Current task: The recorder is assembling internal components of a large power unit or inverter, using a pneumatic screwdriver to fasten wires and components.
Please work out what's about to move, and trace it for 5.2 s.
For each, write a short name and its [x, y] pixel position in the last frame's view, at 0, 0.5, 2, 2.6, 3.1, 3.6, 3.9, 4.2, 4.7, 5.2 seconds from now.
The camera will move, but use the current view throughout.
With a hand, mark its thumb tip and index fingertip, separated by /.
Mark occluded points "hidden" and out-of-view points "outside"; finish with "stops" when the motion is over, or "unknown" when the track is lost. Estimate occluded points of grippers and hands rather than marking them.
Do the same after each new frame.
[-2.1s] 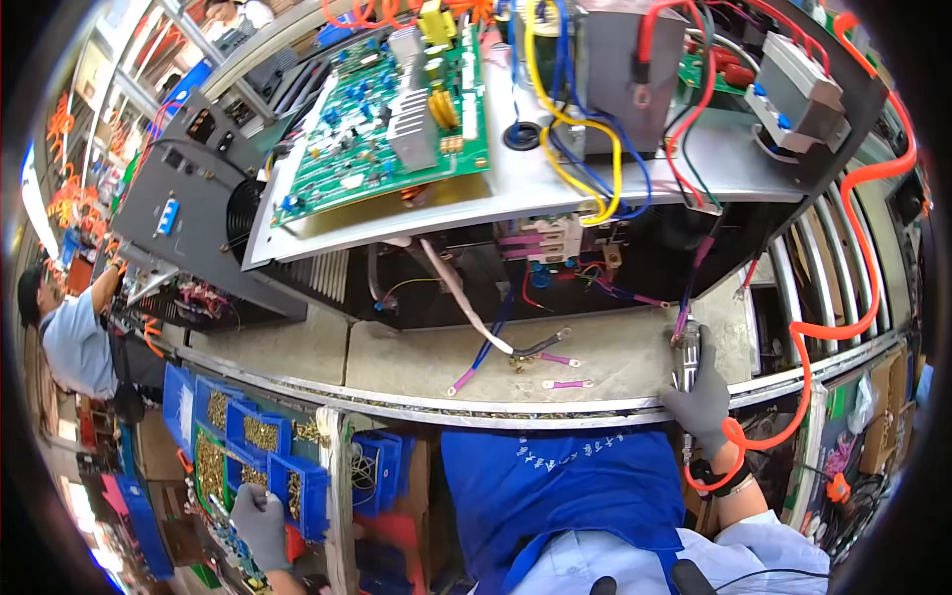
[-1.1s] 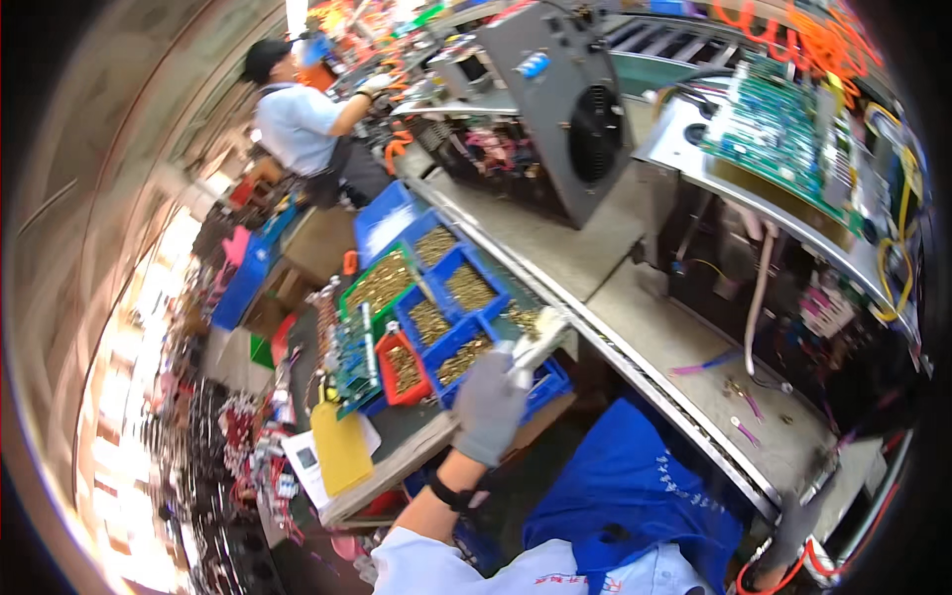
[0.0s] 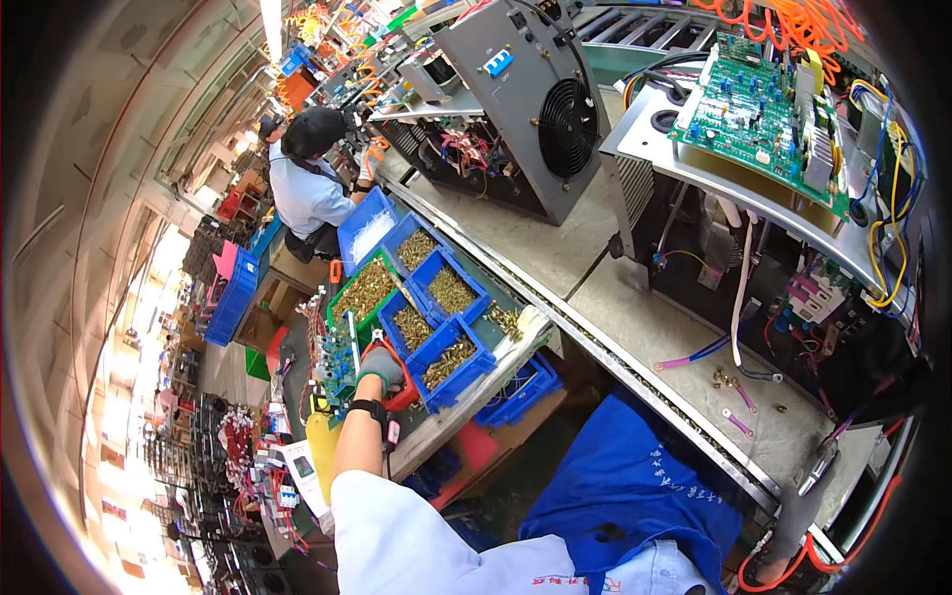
silver pneumatic screwdriver: [815, 472] [815, 472] [803, 468] [811, 493] [729, 575] [748, 572] [757, 590] outside outside [768, 587]
red wire with ring terminal: [889, 427] [889, 427] [889, 427] [889, 427] [889, 427] [889, 427] [889, 427] [889, 427] [884, 425] [865, 431]
brass screw: hidden hidden hidden hidden hidden [787, 430] [794, 440] [804, 448] [878, 451] [850, 446]
left hand: [400, 379]/[396, 375] [397, 373]/[388, 371] [757, 396]/[752, 389] [698, 398]/[702, 379] [709, 410]/[713, 399] [792, 409]/[789, 422] [801, 430]/[797, 438] [815, 437]/[810, 445] [861, 426]/[868, 417] [834, 427]/[845, 418]
right hand: [792, 488]/[833, 451] [794, 490]/[833, 451] [775, 487]/[831, 457] [786, 513]/[831, 476] outside/[746, 552] outside/[760, 543] outside/[758, 553] outside/[760, 562] outside/[802, 565] outside/[784, 553]

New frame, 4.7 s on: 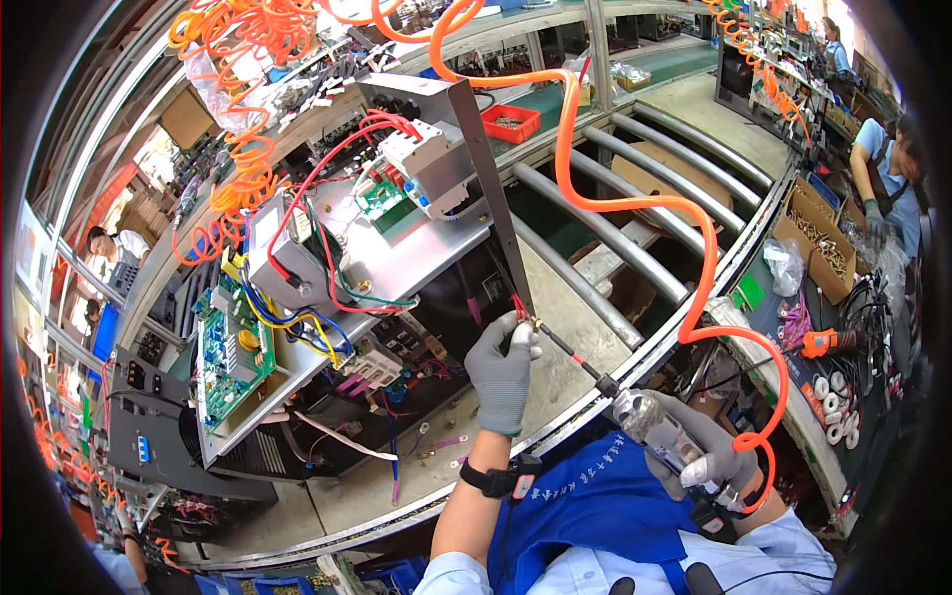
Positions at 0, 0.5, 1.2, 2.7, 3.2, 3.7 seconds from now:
silver pneumatic screwdriver: [657, 431] [635, 452] [626, 450] [607, 444] [580, 453] [525, 435]
orange coiled air hose: [705, 223] [692, 231] [686, 232] [679, 209] [675, 205] [655, 185]
red wire with ring terminal: [519, 308] [508, 340] [518, 333] [488, 337] [484, 337] [456, 336]
purple-sleeved wire with ring terminal: [478, 315] [478, 315] [483, 332] [460, 323] [467, 316] hidden
brass screw: [535, 323] [512, 364] [506, 355] [465, 351] hidden hidden
left hand: [521, 328]/[521, 314] [502, 367]/[506, 347] [479, 381]/[470, 354] [471, 348]/[466, 334] [478, 334]/[469, 329] [437, 323]/[449, 321]
right hand: [689, 487]/[637, 403] [663, 501]/[612, 427] [651, 503]/[603, 425] [641, 496]/[584, 415] [603, 500]/[554, 427] [529, 469]/[500, 401]

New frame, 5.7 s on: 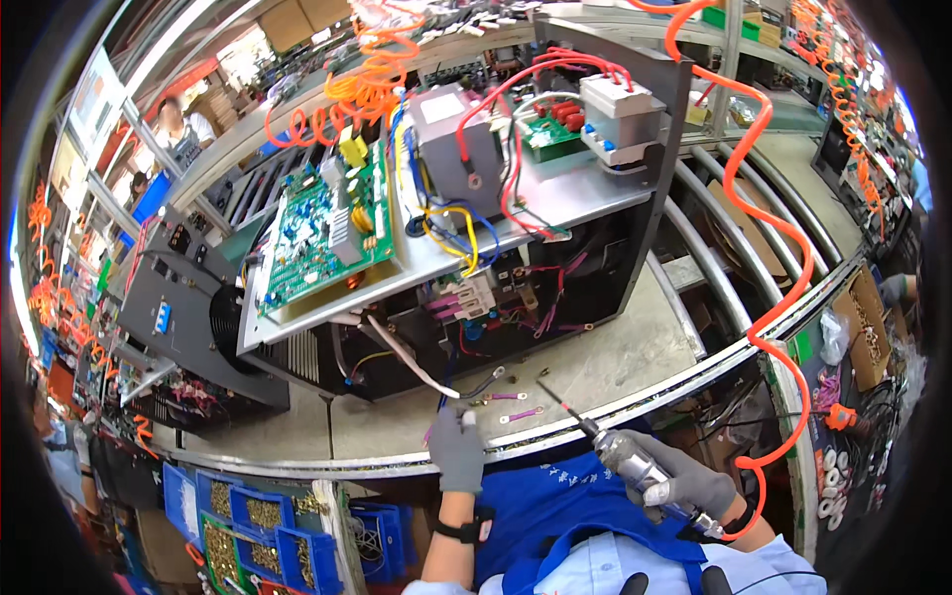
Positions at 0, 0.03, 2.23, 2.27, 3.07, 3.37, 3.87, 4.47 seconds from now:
silver pneumatic screwdriver: [635, 466] [634, 467] [683, 442] [683, 441] [683, 458] [686, 458] [672, 453] [628, 423]
orange coiled air hose: [803, 245] [805, 246] [805, 242] [805, 242] [810, 247] [809, 254] [805, 247] [796, 225]
brass screw: hidden hidden [574, 324] [575, 322] [579, 323] [599, 317] [578, 315] hidden
left hand: [474, 411]/[468, 411] [476, 413]/[471, 413] [528, 287]/[541, 291] [531, 286]/[544, 290] [533, 275]/[543, 282] [547, 292]/[546, 296] [547, 301]/[544, 294] [538, 312]/[539, 305]
right hand: [652, 494]/[616, 438] [650, 497]/[614, 441] [718, 472]/[655, 423] [719, 471]/[655, 423] [714, 491]/[656, 433] [719, 495]/[664, 433] [700, 495]/[647, 430] [645, 444]/[604, 396]

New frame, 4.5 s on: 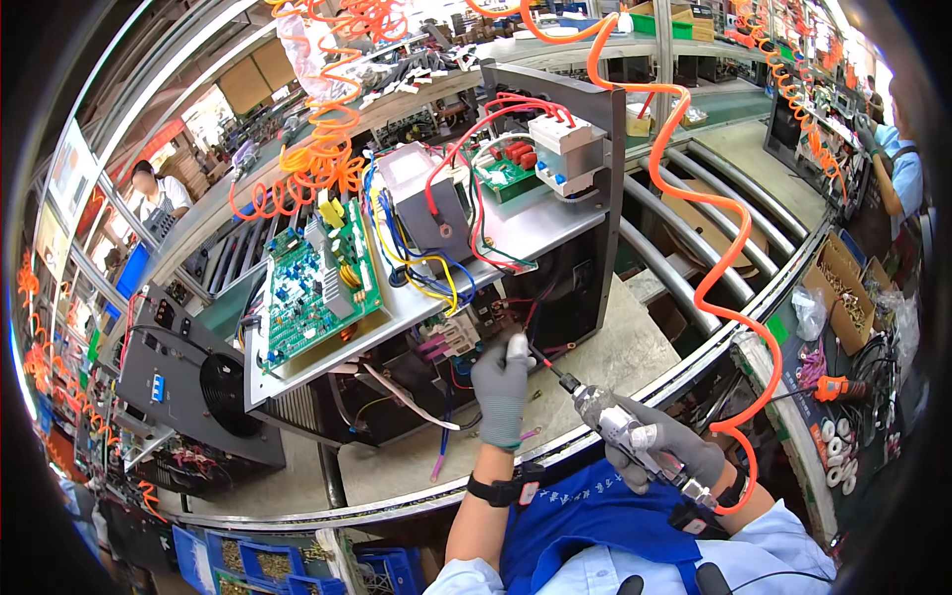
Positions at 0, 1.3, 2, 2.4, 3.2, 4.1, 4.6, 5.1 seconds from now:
silver pneumatic screwdriver: [619, 425] [571, 419] [571, 420] [625, 457] [624, 494] [653, 435] [637, 430] [616, 423]
orange coiled air hose: [742, 214] [720, 228] [713, 225] [750, 226] [748, 232] [746, 237] [739, 233] [730, 228]
brass screw: hidden hidden hidden hidden [510, 428] [554, 333] [535, 332] [531, 329]
left hand: [518, 342]/[519, 335] [509, 308]/[533, 319] [510, 313]/[524, 315] [479, 441]/[470, 431] [495, 415]/[516, 420] [531, 334]/[522, 338] [498, 325]/[505, 322] [497, 325]/[510, 324]
right hand: [637, 440]/[592, 407] [571, 446]/[561, 394] [568, 444]/[561, 393] [637, 480]/[605, 437] [640, 525]/[600, 471] [680, 467]/[632, 412] [664, 462]/[613, 410] [639, 441]/[588, 402]

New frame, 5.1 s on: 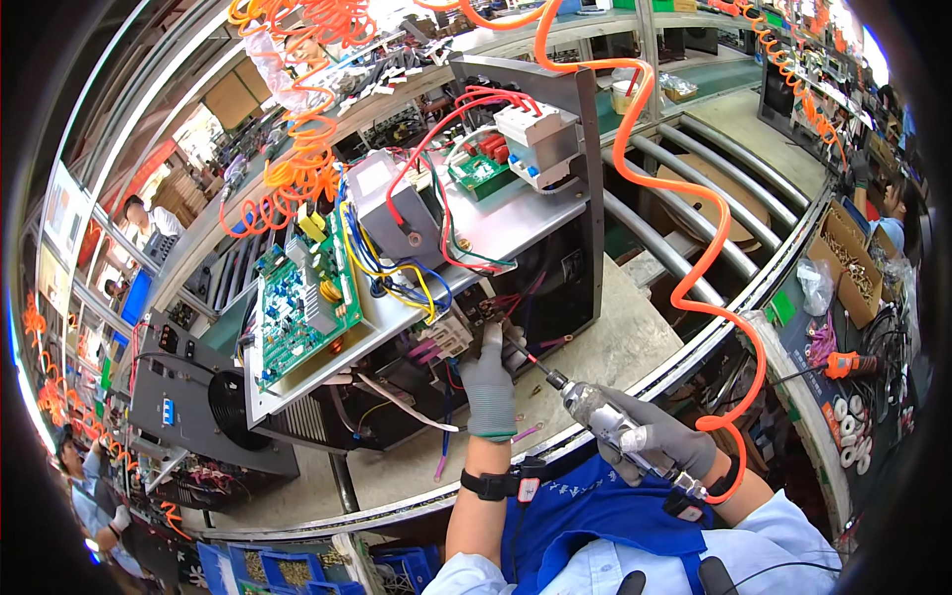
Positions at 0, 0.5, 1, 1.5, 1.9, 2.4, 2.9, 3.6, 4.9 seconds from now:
silver pneumatic screwdriver: [610, 422] [614, 416] [626, 412] [624, 409] [625, 406] [596, 426] [572, 412] [565, 416] [622, 454]
orange coiled air hose: [723, 210] [726, 206] [729, 203] [727, 199] [728, 196] [720, 197] [712, 200] [698, 218] [738, 220]
left hand: [487, 325]/[501, 323] [489, 355]/[502, 348] [512, 346]/[507, 325] [501, 312]/[494, 312] [516, 321]/[506, 308] [517, 322]/[521, 329] [508, 318]/[511, 312] [502, 319]/[507, 313] [484, 432]/[480, 431]
right hand: [631, 444]/[583, 400] [639, 442]/[589, 394] [654, 438]/[602, 389] [652, 435]/[600, 388] [657, 426]/[600, 385] [608, 445]/[575, 406] [575, 430]/[559, 393] [559, 443]/[556, 387] [619, 489]/[614, 427]

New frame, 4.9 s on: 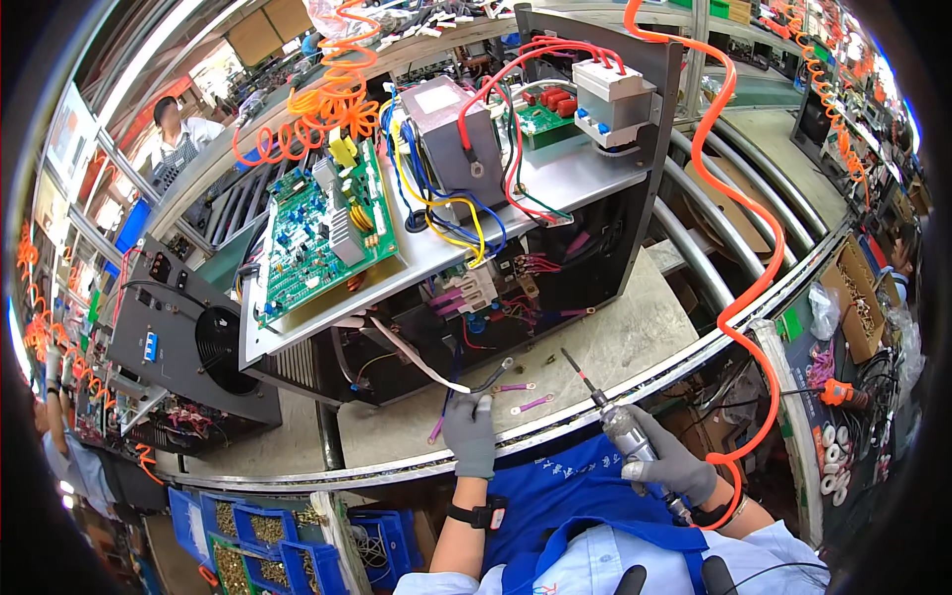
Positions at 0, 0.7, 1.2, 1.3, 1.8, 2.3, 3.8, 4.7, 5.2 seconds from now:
silver pneumatic screwdriver: [629, 439] [624, 418] [610, 403] [608, 403] [609, 405] [609, 407] [619, 440] [626, 463] [634, 477]
orange coiled air hose: [775, 228] [744, 235] [705, 239] [705, 238] [706, 239] [706, 241] [762, 235] [785, 230] [796, 233]
brass screw: hidden hidden hidden hidden hidden hidden hidden [528, 387] [523, 425]
left hand: [486, 399]/[482, 397] [597, 467]/[606, 481] [616, 466]/[618, 456] [615, 462]/[617, 454] [611, 459]/[614, 452] [607, 464]/[611, 456] [601, 420]/[589, 423] [506, 387]/[522, 386] [515, 421]/[529, 422]
right hand: [624, 475]/[623, 410] [621, 446]/[613, 385] [605, 434]/[606, 373] [603, 435]/[605, 374] [607, 435]/[603, 376] [601, 442]/[606, 376] [616, 482]/[610, 400] [619, 498]/[595, 439] [638, 503]/[596, 464]

